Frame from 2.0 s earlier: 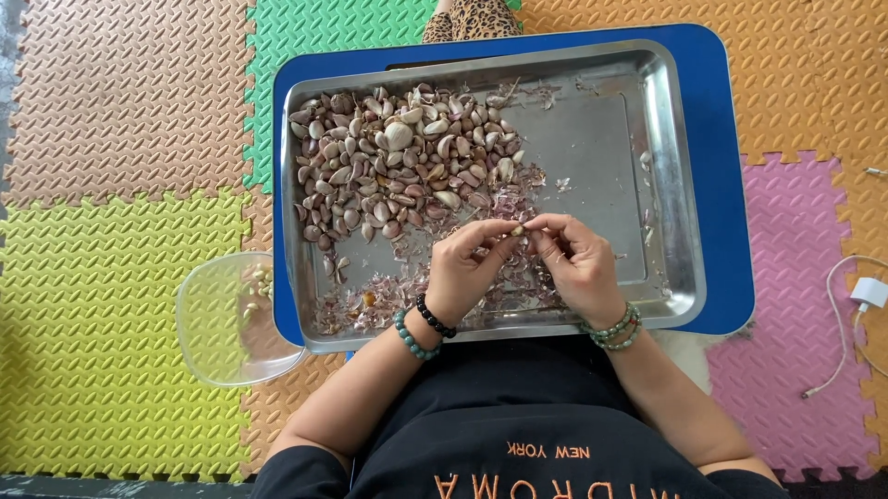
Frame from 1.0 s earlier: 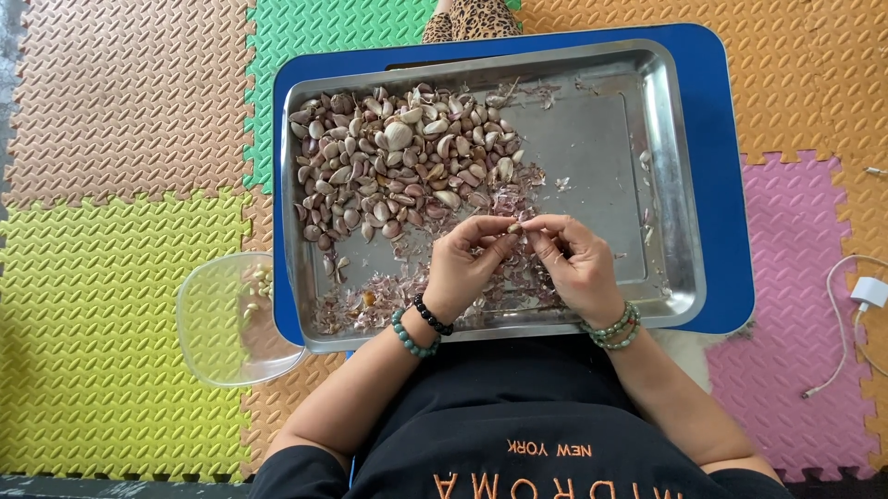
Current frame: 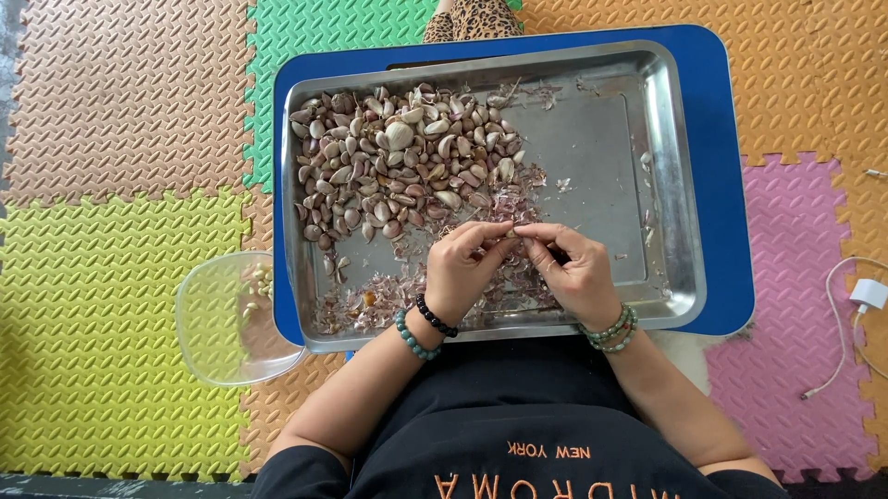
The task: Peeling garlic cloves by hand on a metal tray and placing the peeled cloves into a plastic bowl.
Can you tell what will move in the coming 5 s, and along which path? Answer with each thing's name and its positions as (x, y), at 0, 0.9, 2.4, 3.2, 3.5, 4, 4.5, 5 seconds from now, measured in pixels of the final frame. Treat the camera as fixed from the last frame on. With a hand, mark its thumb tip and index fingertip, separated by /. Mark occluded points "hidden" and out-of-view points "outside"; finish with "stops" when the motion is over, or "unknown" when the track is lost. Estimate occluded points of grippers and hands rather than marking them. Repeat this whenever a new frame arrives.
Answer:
right hand: (529, 240)/(519, 233) (531, 236)/(521, 232) (530, 234)/(523, 227) (523, 240)/(518, 228) (527, 236)/(519, 231) (538, 228)/(528, 223) stops

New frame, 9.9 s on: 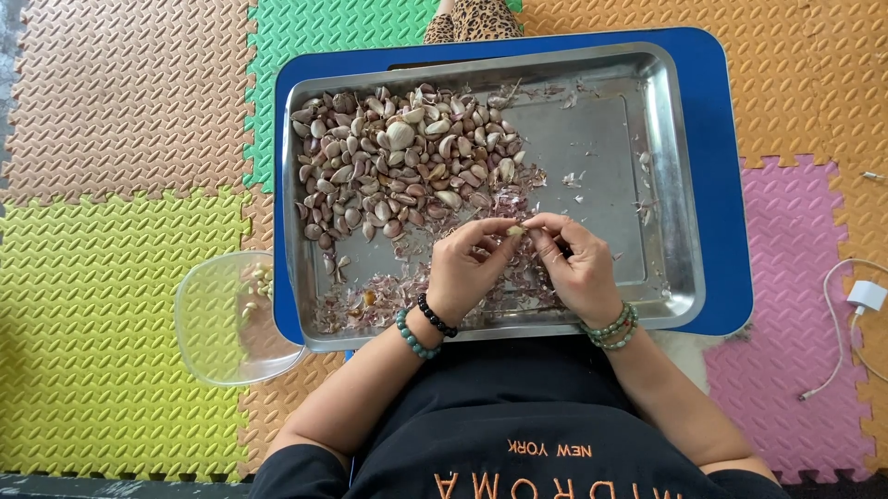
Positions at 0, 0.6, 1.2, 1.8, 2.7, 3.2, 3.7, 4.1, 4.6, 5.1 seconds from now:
left hand: (517, 238)/(514, 221) (515, 238)/(510, 224) (508, 241)/(509, 226) (510, 238)/(509, 231) (496, 221)/(509, 223) (504, 229)/(516, 235) (505, 233)/(515, 240) (502, 229)/(512, 240) (506, 234)/(515, 244) (511, 239)/(513, 241)

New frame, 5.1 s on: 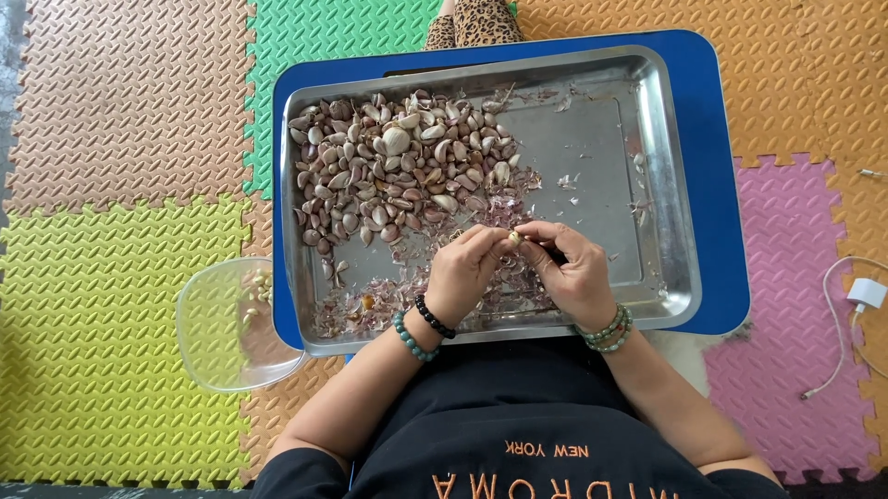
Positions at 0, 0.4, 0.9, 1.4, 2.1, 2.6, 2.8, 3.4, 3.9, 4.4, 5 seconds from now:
small purplish garlic clove: (327, 269) (327, 269) (327, 269) (327, 269) hidden hidden hidden hidden (503, 214) (524, 237) (524, 242)
small black-handled knife: (555, 254) (559, 251) (568, 244) (580, 248) (590, 249) (587, 246) (584, 248) (567, 231) (589, 246) (572, 257) (568, 260)
left hand: (510, 240)/(512, 242) (509, 238)/(519, 244) (510, 243)/(522, 243) (219, 268)/(204, 267) (315, 275)/(344, 267) (363, 269)/(365, 262) (381, 266)/(380, 258) (465, 242)/(463, 231) (501, 221)/(507, 204) (516, 241)/(518, 229) (521, 248)/(519, 238)
right hand: (522, 242)/(519, 230) (526, 238)/(522, 230) (546, 228)/(539, 218) (554, 228)/(556, 217) (564, 241)/(568, 220) (562, 239)/(564, 221) (557, 239)/(561, 222) (551, 219)/(555, 191) (566, 225)/(555, 212) (536, 242)/(532, 233) (537, 242)/(530, 237)

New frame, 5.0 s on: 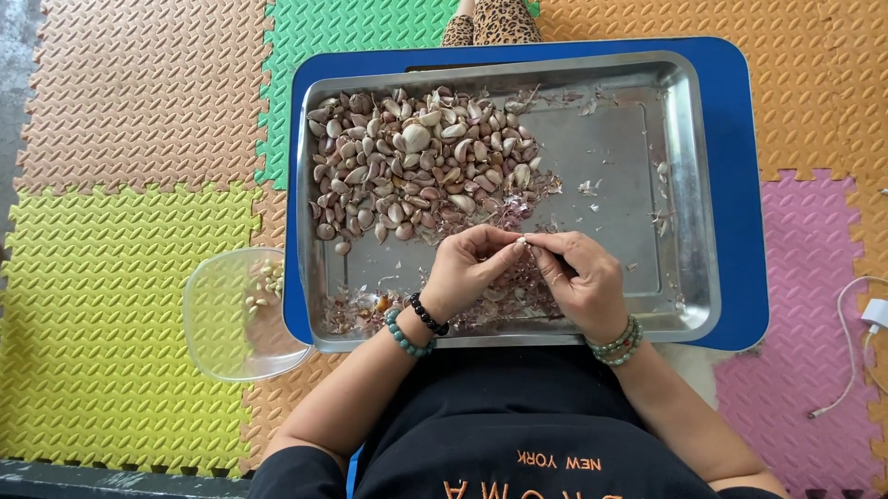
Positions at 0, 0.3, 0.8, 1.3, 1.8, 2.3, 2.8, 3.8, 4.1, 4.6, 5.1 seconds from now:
small black-handled knife: (566, 265) (575, 266) (586, 251) (569, 261) (569, 258) (569, 261) (571, 256) stops
left hand: (519, 250)/(517, 240) (518, 252)/(515, 245) (521, 250)/(521, 244) (512, 245)/(515, 235) (512, 244)/(517, 235) (514, 247)/(518, 238) (518, 243)/(524, 220) (528, 249)/(527, 240) (519, 241)/(511, 221) (532, 254)/(526, 228) (528, 248)/(524, 237)
right hand: (535, 245)/(528, 239) (536, 245)/(526, 236) (562, 222)/(556, 212) (537, 246)/(530, 233) (544, 244)/(546, 234) (537, 246)/(530, 240) (542, 242)/(537, 238) stops

